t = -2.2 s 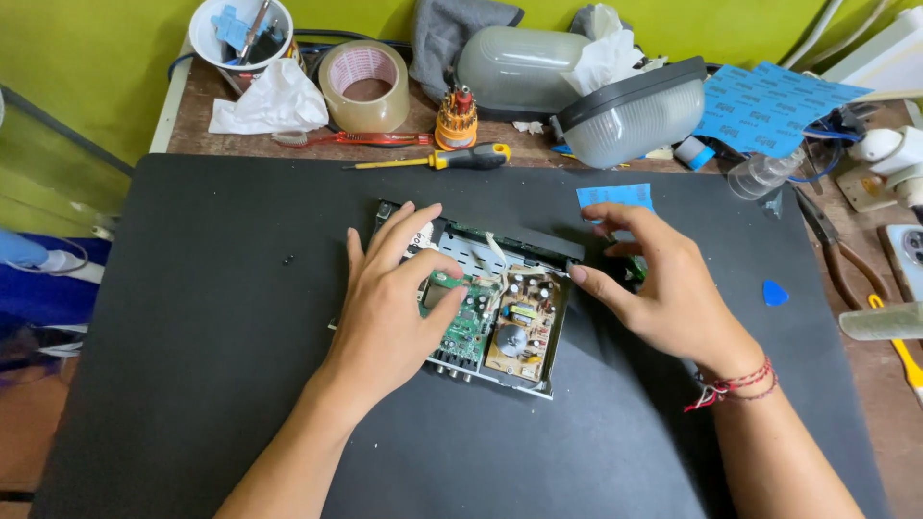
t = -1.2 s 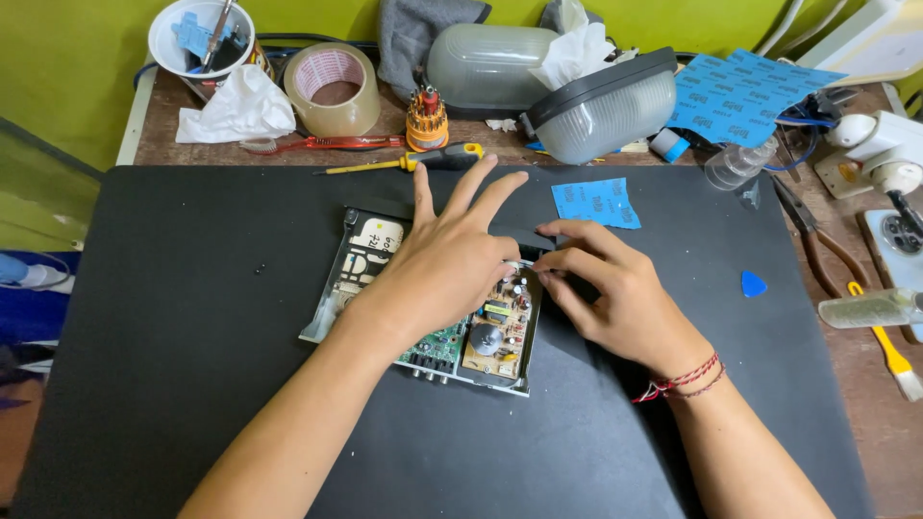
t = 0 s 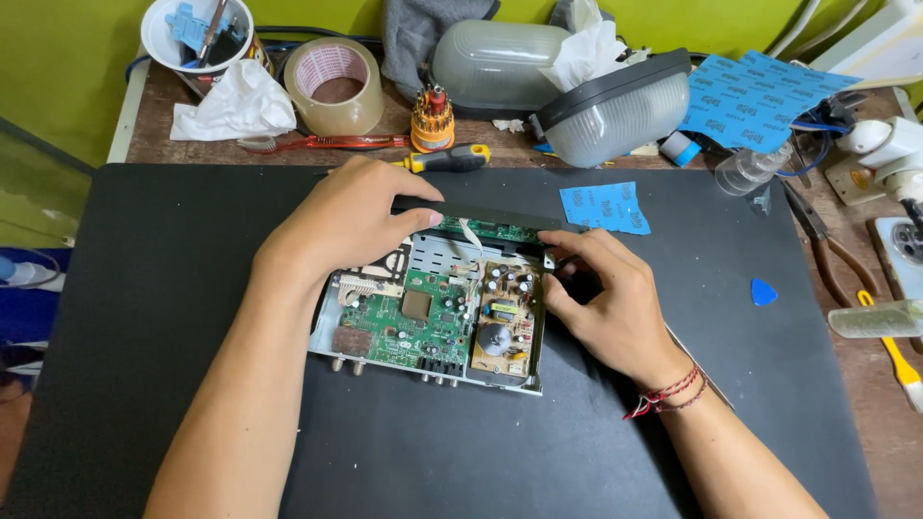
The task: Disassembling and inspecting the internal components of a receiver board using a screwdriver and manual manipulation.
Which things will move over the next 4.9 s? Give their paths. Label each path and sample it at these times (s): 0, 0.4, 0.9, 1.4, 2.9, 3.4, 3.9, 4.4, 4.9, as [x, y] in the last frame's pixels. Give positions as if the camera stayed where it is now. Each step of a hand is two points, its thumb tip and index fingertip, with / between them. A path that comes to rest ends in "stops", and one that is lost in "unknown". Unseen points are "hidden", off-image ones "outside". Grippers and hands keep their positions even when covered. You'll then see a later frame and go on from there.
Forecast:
open metal receiver chassis with circuit boards: [433, 313] [429, 310] [431, 313] [427, 313] [429, 306] [429, 306] [431, 309] [436, 316] [448, 326]
black receiver front panel with card reader: [454, 222] [451, 210] [450, 215] [445, 213] [454, 213] [454, 213] [454, 213] [433, 215] [433, 243]
left hand: [428, 214]/[439, 199] [434, 205]/[441, 189] [433, 207]/[425, 181] [412, 203]/[409, 155] [531, 362]/[508, 296] [526, 359]/[508, 294] [527, 358]/[509, 301] [517, 328]/[498, 304] [530, 340]/[510, 346]
right hand: [551, 278]/[543, 236] [550, 276]/[547, 216] [542, 270]/[520, 262] [522, 264]/[511, 261] [524, 265]/[525, 262] [528, 269]/[523, 265] [548, 264]/[549, 272] [562, 302]/[548, 261] [577, 349]/[567, 302]

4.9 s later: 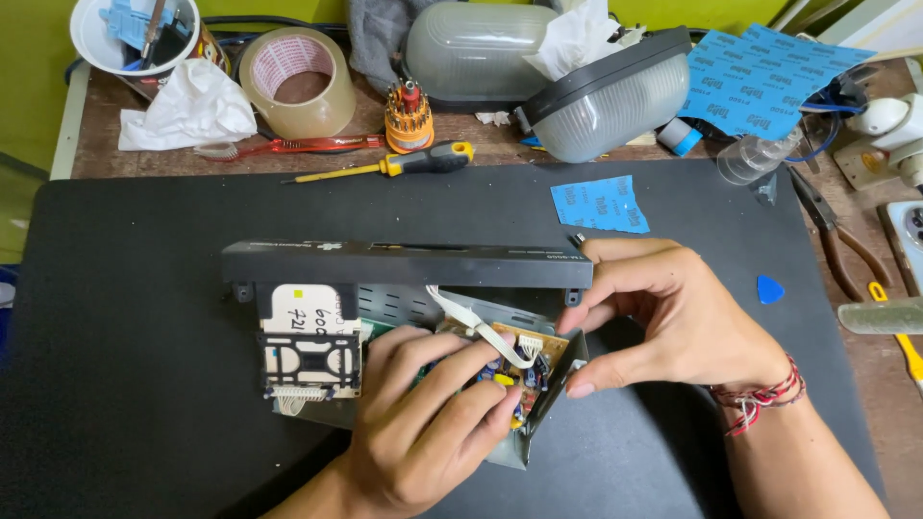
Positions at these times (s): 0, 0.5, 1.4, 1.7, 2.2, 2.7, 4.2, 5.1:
open metal receiver chassis with circuit boards: [425, 368] [432, 392] [421, 323] [435, 343] [404, 319] [409, 318] [439, 322] [440, 323]
black receiver front panel with card reader: [407, 267] [396, 299] [361, 251] [380, 289] [329, 282] [359, 295] [388, 335] [387, 335]
left hand: [517, 384]/[495, 391] [513, 400]/[497, 408] [437, 386]/[428, 357] [198, 200]/[245, 196] [320, 201]/[419, 234] [371, 235]/[382, 284] [405, 273]/[474, 305] [404, 271]/[471, 298]
right hand: [571, 386]/[559, 331] [576, 420]/[573, 363] [553, 283]/[579, 250] [566, 272]/[606, 245] [505, 206]/[556, 184] [522, 186]/[545, 213] [506, 238]/[513, 284] [511, 238]/[514, 284]

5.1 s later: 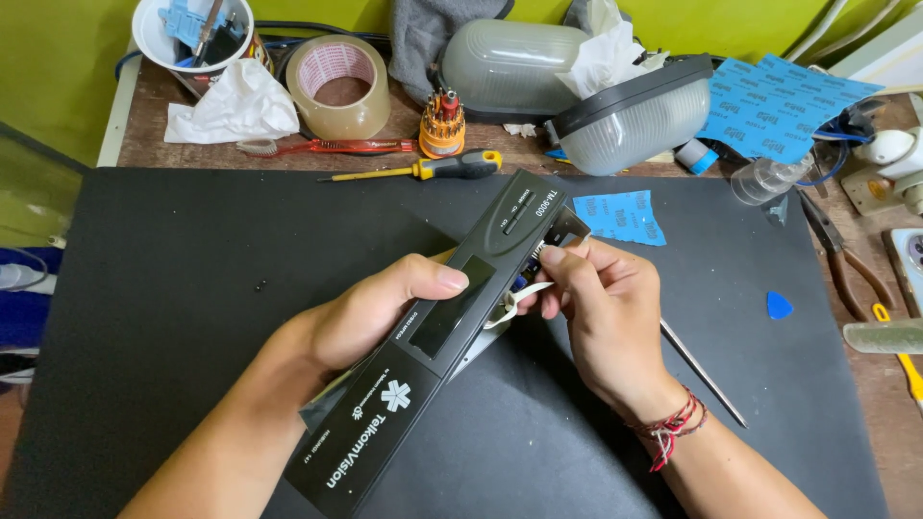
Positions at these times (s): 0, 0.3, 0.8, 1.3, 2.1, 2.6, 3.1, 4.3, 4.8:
open metal receiver chassis with circuit boards: [483, 329] [484, 330] [453, 322] [431, 317] [468, 309] [468, 319] [475, 330] [463, 327] [458, 346]
black receiver front panel with card reader: [428, 339] [431, 337] [396, 305] [372, 251] [435, 218] [436, 221] [444, 222] [435, 226] [432, 231]
left hand: [459, 278]/[518, 307] [462, 279]/[526, 303] [417, 256]/[447, 275] [370, 235]/[385, 226] [275, 157]/[356, 180] [301, 237]/[343, 216] [323, 240]/[355, 213] [339, 246]/[346, 208] [339, 247]/[347, 229]
right hand: [550, 252]/[551, 295] [554, 249]/[555, 292] [593, 215]/[586, 260] [544, 236]/[515, 229] [572, 222]/[543, 233] [572, 243]/[545, 230] [568, 262]/[534, 252] [568, 258]/[554, 263] [558, 264]/[541, 256]

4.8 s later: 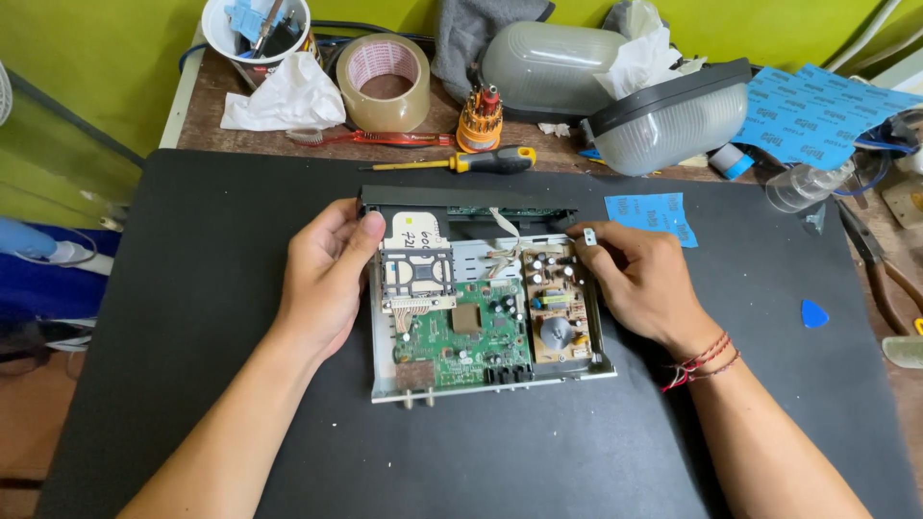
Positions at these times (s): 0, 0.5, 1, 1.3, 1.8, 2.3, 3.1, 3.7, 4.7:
open metal receiver chassis with circuit boards: [487, 317] [480, 347] [456, 354] stops
black receiver front panel with card reader: [469, 203] [480, 204] [477, 202] [472, 214] [461, 227] stops
left hand: [382, 213]/[389, 199] [375, 204]/[390, 187] [384, 197]/[401, 193] [380, 199]/[402, 202] [348, 313]/[347, 288] [391, 333]/[375, 285] [384, 331]/[361, 299] [382, 332]/[371, 292] [394, 329]/[370, 335]
right hand: [588, 245]/[571, 238] [579, 279]/[568, 279] [447, 332]/[432, 304] [414, 333]/[412, 310] [411, 326]/[423, 320] [405, 327]/[425, 329] [407, 332]/[438, 336] [408, 336]/[444, 341] [422, 329]/[423, 327]

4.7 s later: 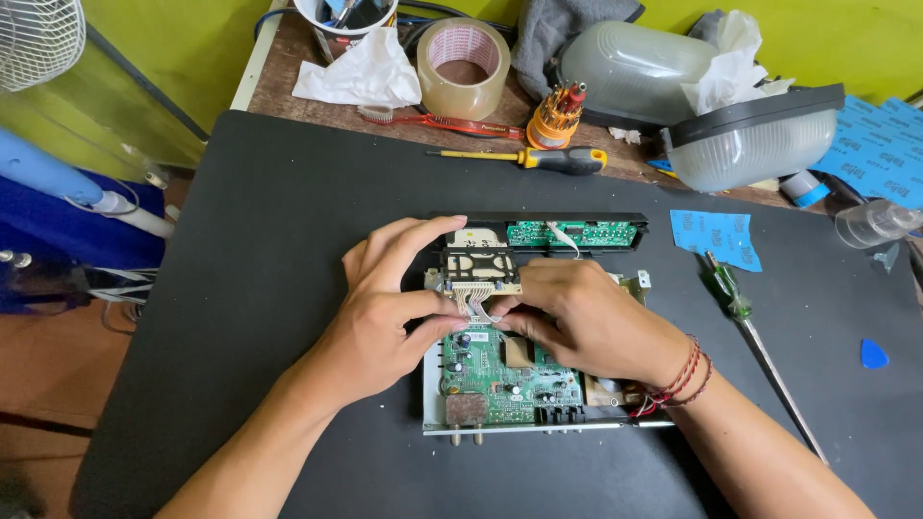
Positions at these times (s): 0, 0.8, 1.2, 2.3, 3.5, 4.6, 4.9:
left hand: [471, 321]/[445, 323] [469, 319]/[448, 322] [470, 322]/[448, 324] [473, 324]/[454, 326] [462, 319]/[433, 341] [449, 333]/[442, 348] [444, 335]/[407, 358]
right hand: [498, 324]/[498, 321] [498, 321]/[500, 319] [497, 319]/[502, 319] [485, 331]/[481, 320] [488, 323]/[508, 327] [471, 330]/[465, 321] [474, 333]/[475, 330]

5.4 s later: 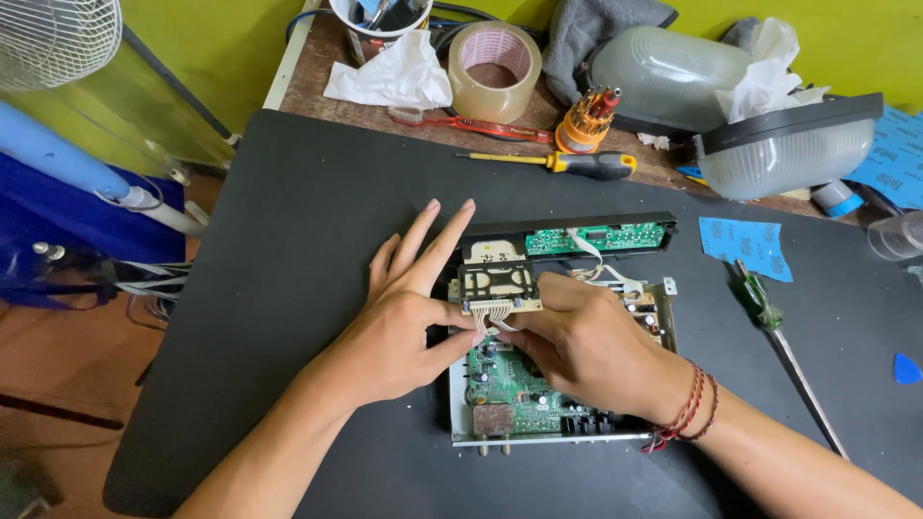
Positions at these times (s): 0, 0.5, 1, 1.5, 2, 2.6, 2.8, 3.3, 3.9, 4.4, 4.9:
black receiver front panel with card reader: [564, 238] [570, 234] [580, 237] [580, 236] [588, 237] [583, 238] [581, 234] [581, 238] [602, 220] [622, 214] [625, 214]
left hand: [482, 334]/[478, 349] [483, 335]/[477, 349] [481, 335]/[464, 358] [484, 336]/[483, 344] [483, 334]/[467, 354] [480, 335]/[477, 352] [484, 336]/[482, 347] [485, 333]/[495, 342] [480, 302]/[476, 320] [509, 157]/[507, 210] [539, 190]/[518, 165]
right hand: [509, 335]/[510, 337] [510, 336]/[525, 344] [501, 338]/[509, 342] [512, 334]/[523, 342] [511, 336]/[534, 348] [499, 336]/[504, 328] [505, 338]/[529, 345] [526, 318]/[534, 314] [585, 248]/[583, 247] [546, 299]/[547, 296] [566, 301]/[557, 296]

